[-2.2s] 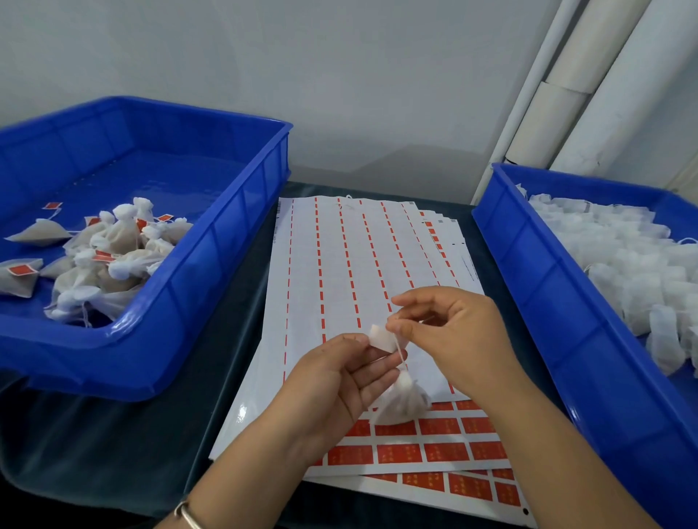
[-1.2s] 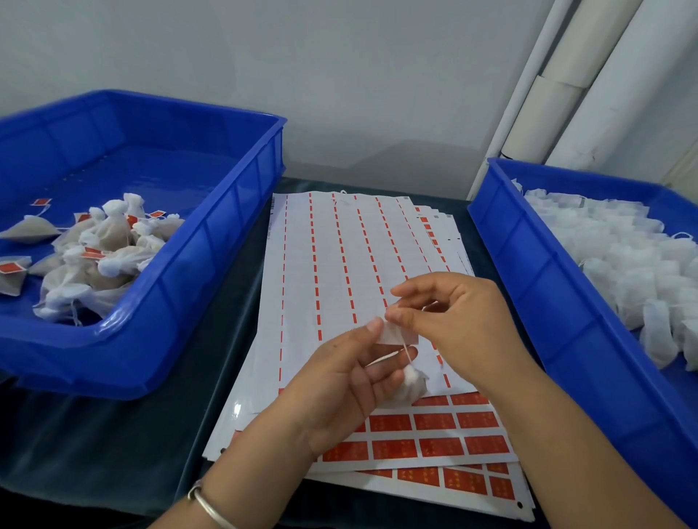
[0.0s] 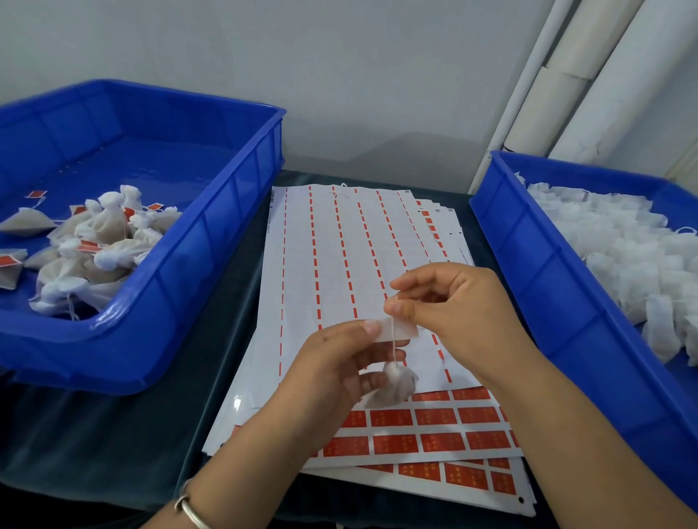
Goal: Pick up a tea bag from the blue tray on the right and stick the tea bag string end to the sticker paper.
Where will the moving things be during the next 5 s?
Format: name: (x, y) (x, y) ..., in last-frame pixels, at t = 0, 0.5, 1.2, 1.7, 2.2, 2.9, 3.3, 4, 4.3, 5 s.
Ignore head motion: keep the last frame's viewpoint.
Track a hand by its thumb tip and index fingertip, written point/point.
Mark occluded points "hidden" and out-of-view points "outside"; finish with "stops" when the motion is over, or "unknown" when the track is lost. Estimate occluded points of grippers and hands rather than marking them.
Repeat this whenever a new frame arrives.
white tea bag: (394, 386) (394, 405) (383, 387) (345, 378) (78, 183) hidden hidden hidden hidden hidden
red and white sticker tag: (393, 328) (391, 340) (395, 347) (378, 323) (53, 106) hidden hidden hidden hidden hidden
white tea bag: hidden hidden hidden hidden hidden hidden (609, 283) (599, 286) (624, 248) (364, 353)
left hand: (374, 321)/(397, 325) (383, 338)/(407, 340) (383, 330)/(403, 348) (370, 317)/(370, 324) (65, 135)/(75, 132) (380, 360)/(381, 347) (412, 393)/(404, 352) (416, 402)/(399, 363) (418, 419)/(396, 362) (374, 343)/(385, 312)
right hand: (382, 299)/(390, 287) (375, 311)/(384, 297) (378, 308)/(382, 286) (381, 316)/(384, 274) (342, 339)/(347, 310) (568, 263)/(548, 243) (615, 298)/(623, 284) (599, 272)/(610, 281) (630, 224)/(638, 209) (373, 324)/(363, 308)

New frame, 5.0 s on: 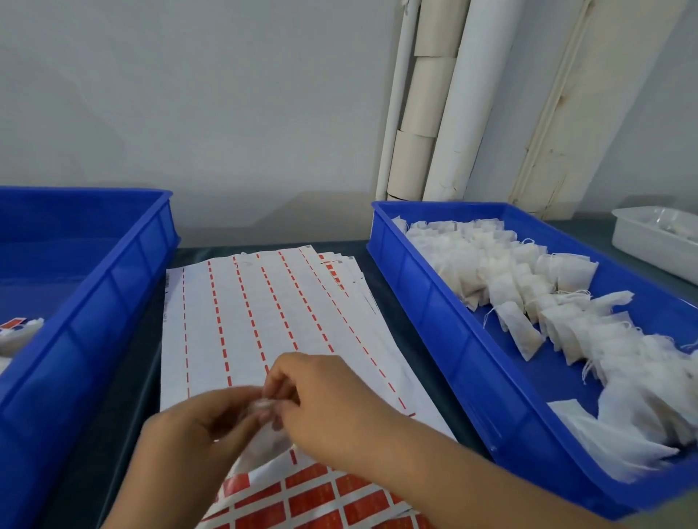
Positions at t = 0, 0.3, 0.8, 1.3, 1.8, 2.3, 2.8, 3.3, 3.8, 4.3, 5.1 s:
white tea bag: (262, 438) (259, 454) (275, 455) (305, 437) (297, 416) (291, 454) (282, 443) (275, 422) (275, 421) (275, 429) (277, 422)
left hand: (273, 422)/(275, 389) (262, 433)/(256, 422) (232, 421)/(234, 412) (212, 372)/(211, 366) (301, 500)/(300, 479) (280, 405)/(286, 420) (260, 400)/(267, 417) (253, 399)/(266, 407) (262, 400)/(235, 379) (248, 404)/(255, 398) (269, 413)/(261, 376)
right hand: (268, 404)/(255, 389) (258, 409)/(246, 403) (246, 405)/(246, 395) (280, 434)/(288, 445) (277, 402)/(260, 396) (259, 443)/(246, 442) (255, 434)/(254, 408) (254, 409)/(250, 393) (255, 393)/(256, 405) (250, 408)/(239, 411) (251, 397)/(239, 406)

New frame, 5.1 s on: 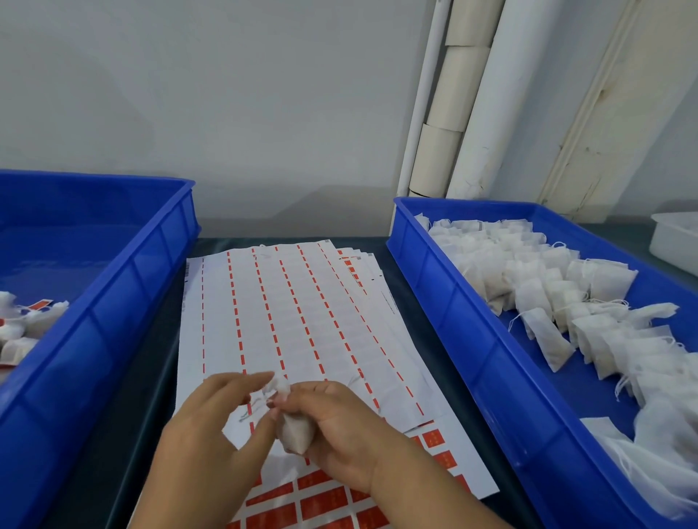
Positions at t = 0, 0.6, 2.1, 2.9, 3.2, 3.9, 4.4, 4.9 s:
white tea bag: (292, 422) (291, 422) (293, 469) (284, 484) (286, 485) (268, 483) (269, 479) (277, 475)
red and white sticker tag: (239, 485) (239, 485) (239, 485) hidden hidden (222, 420) (266, 409) (283, 407)
left hand: (285, 412)/(278, 373) (263, 415)/(265, 404) (268, 476)/(258, 429) (259, 471)/(265, 446) (248, 469)/(255, 482) (203, 417)/(217, 411) (252, 398)/(270, 395) (260, 401)/(278, 395)
right hand: (267, 394)/(255, 404) (260, 405)/(260, 406) (270, 411)/(254, 427) (257, 423)/(244, 440) (256, 424)/(241, 444) (254, 418)/(250, 426) (260, 389)/(263, 397) (281, 370)/(275, 371)

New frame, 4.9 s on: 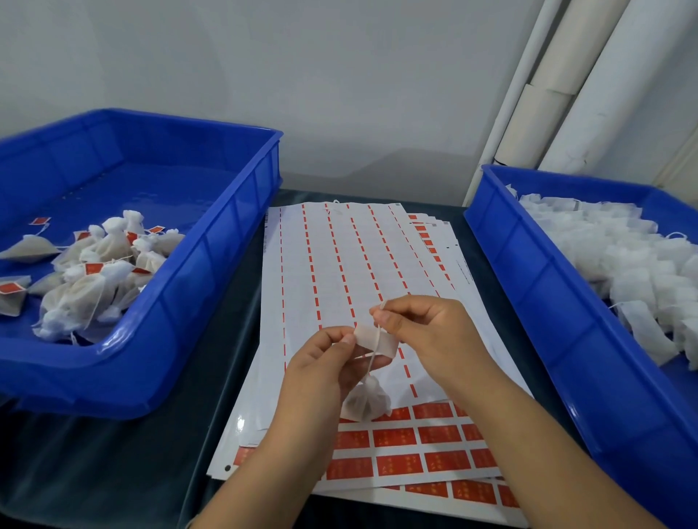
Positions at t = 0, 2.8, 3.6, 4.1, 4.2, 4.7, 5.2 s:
white tea bag: (649, 333) (649, 333) (636, 344) (647, 275) (619, 256) (383, 365) (372, 373)
left hand: (349, 335)/(366, 333) (287, 266)/(288, 242) (421, 378)/(413, 345) (432, 381)/(419, 347) (438, 375)/(425, 343) (377, 342)/(378, 336) (404, 330)/(408, 326)
right hand: (373, 309)/(370, 308) (384, 324)/(373, 310) (629, 349)/(637, 336) (649, 266)/(654, 237) (615, 265)/(597, 239) (399, 311)/(370, 313) (388, 287)/(360, 260)

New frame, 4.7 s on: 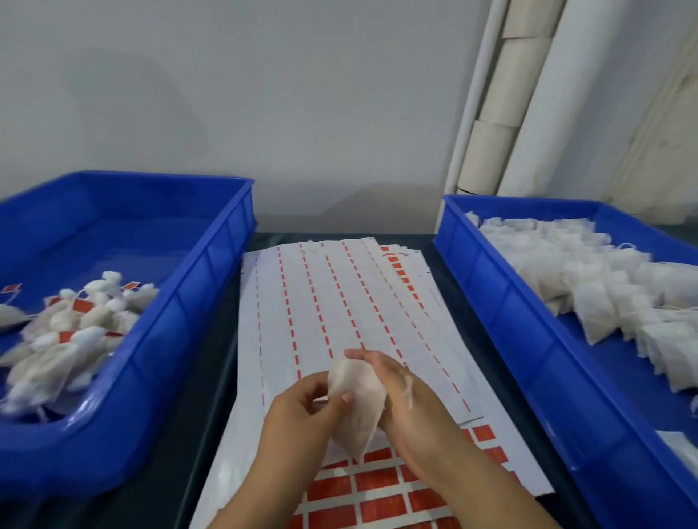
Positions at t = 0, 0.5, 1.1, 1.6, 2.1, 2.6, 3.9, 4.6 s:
white tea bag: (356, 406) (338, 417) (326, 424) (357, 414) (372, 439) (386, 446) (368, 418) (359, 424)
left hand: (349, 383)/(350, 377) (371, 370)/(372, 366) (351, 376)/(351, 385) (288, 330)/(297, 332) (341, 379)/(381, 348) (369, 417)/(381, 402) (363, 414)/(369, 402) (339, 384)/(347, 393)
right hand: (366, 351)/(338, 356) (349, 331)/(324, 305) (321, 376)/(314, 346) (340, 383)/(335, 403) (336, 396)/(331, 422) (342, 402)/(351, 431) (345, 407)/(335, 399) (331, 402)/(340, 380)

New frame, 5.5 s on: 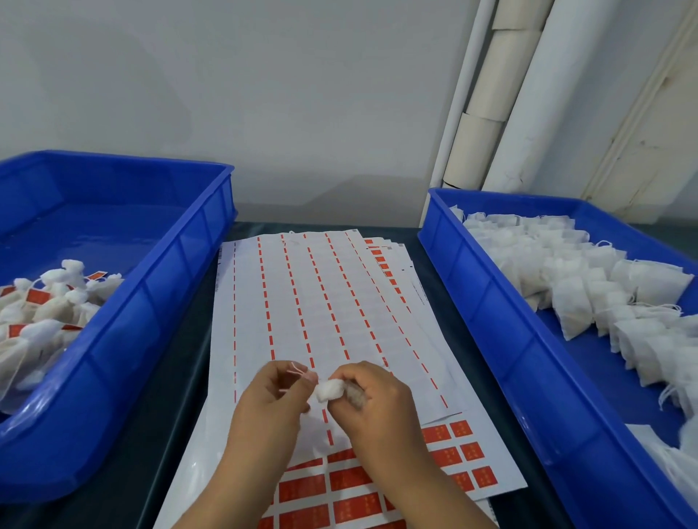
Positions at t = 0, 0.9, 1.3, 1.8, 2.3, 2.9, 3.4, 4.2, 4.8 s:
white tea bag: (341, 393) (348, 420) (352, 422) (376, 433) (447, 493) outside outside outside outside
stack of red and white sticker sheets: (325, 354) (325, 354) (325, 354) (325, 354) (325, 354) (321, 365) (311, 367) stops
left hand: (308, 366)/(306, 368) (330, 373)/(320, 370) (338, 393)/(336, 388) (308, 356)/(311, 366) (436, 355)/(446, 363) (473, 498)/(453, 429) (444, 496)/(442, 445) (466, 481)/(459, 443) (463, 475)/(460, 448)
right hand: (314, 384)/(319, 377) (325, 395)/(308, 385) (334, 389)/(320, 396) (357, 408)/(351, 385) (458, 439)/(446, 454) (522, 464)/(542, 489) (476, 500)/(495, 500) (463, 474)/(449, 476) (459, 483)/(438, 465)

